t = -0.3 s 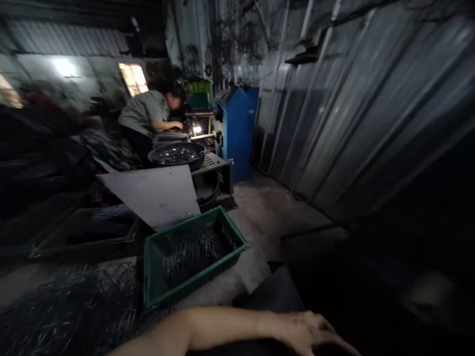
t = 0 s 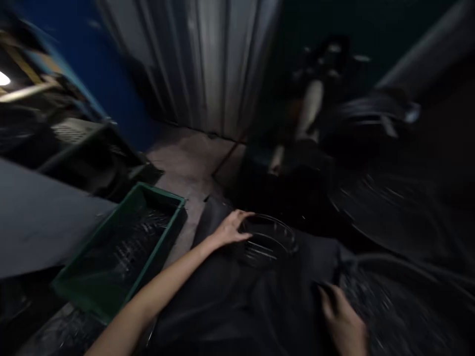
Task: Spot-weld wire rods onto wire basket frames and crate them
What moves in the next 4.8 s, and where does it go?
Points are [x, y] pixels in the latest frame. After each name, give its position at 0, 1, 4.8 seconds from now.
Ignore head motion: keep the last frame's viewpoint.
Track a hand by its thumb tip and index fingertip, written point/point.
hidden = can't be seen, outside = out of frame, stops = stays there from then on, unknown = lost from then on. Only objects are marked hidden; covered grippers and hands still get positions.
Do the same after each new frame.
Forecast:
round wire basket frame: [267, 240] [280, 202] hidden
left hand: [253, 238]/[254, 216] [266, 201]/[270, 182] [105, 183]/[111, 186]
right hand: [308, 273]/[310, 263] [287, 205]/[275, 199] [186, 258]/[181, 253]

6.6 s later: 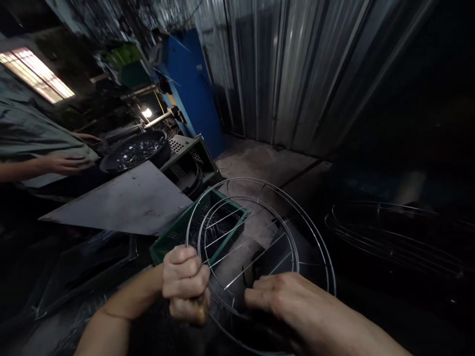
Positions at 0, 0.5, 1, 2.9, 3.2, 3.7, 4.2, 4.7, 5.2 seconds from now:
round wire basket frame: [393, 240] [393, 240] [393, 240] [393, 240] [393, 240] [393, 240] outside outside outside
round wire basket frame: [260, 265] [270, 262] [239, 249] [201, 240] stops
left hand: [201, 272]/[198, 272] [191, 300]/[204, 290] [216, 262]/[200, 262] [238, 199]/[236, 189] [276, 210]/[272, 196] [362, 229]/[348, 189] [400, 251]/[399, 216] [386, 269]/[397, 240] [377, 262]/[399, 238]
right hand: [269, 323]/[255, 331] [270, 318]/[244, 310] [266, 246]/[260, 240] [268, 284]/[264, 276] unknown

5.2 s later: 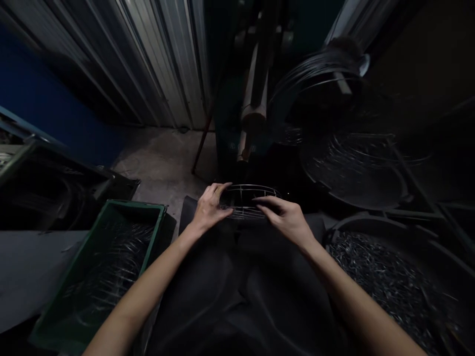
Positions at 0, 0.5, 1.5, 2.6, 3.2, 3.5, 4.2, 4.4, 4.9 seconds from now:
round wire basket frame: [249, 203] [251, 194] [253, 185] [233, 174] [239, 185] [243, 191] [251, 195] [253, 191] [253, 182]
left hand: [229, 206]/[232, 183] [225, 198]/[225, 175] [228, 186]/[227, 165] [223, 179]/[216, 152] unknown
right hand: [261, 208]/[255, 203] [256, 194]/[236, 192] [252, 184]/[238, 182] [310, 211]/[306, 203] [385, 310]/[365, 299] unknown

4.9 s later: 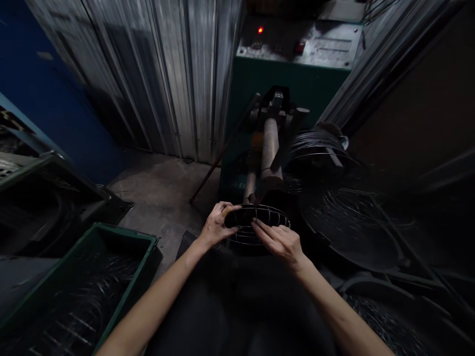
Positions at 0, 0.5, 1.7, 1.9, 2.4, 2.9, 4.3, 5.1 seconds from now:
round wire basket frame: [257, 225] [256, 221] [255, 231] [254, 231] [260, 232] [260, 247] [254, 219] [252, 218]
left hand: [237, 226]/[241, 207] [237, 222]/[241, 204] [234, 234]/[232, 211] [233, 235]/[231, 212] [240, 236]/[247, 214] [239, 246]/[256, 226] [236, 221]/[246, 201] [226, 225]/[224, 198]
right hand: [263, 229]/[250, 226] [261, 226]/[248, 220] outside outside outside/[335, 345] [272, 250]/[262, 238] [264, 223]/[251, 219] [367, 311]/[370, 324]

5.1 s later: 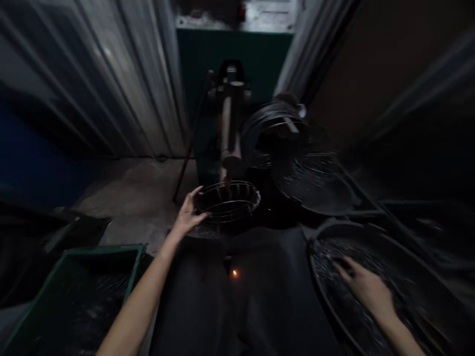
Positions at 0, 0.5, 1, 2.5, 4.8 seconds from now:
round wire basket frame: [226, 202] [231, 213] [235, 224] [235, 218] hidden
right hand: [327, 250]/[332, 258] [340, 292]/[344, 291] [354, 297]/[345, 292] [242, 220]/[232, 218] [346, 259]/[352, 263]

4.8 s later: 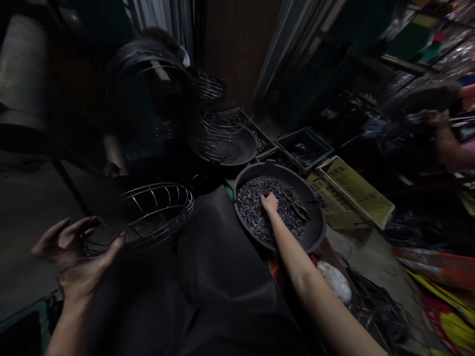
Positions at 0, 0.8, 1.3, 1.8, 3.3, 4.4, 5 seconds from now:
round wire basket frame: hidden hidden [124, 225] [130, 234] [131, 216] [136, 224] [126, 215]
right hand: [259, 196]/[264, 196] [259, 210]/[257, 199] [238, 233]/[231, 231] [143, 233]/[130, 226] [270, 207]/[272, 206] [147, 226]/[135, 214] [134, 214]/[114, 220]

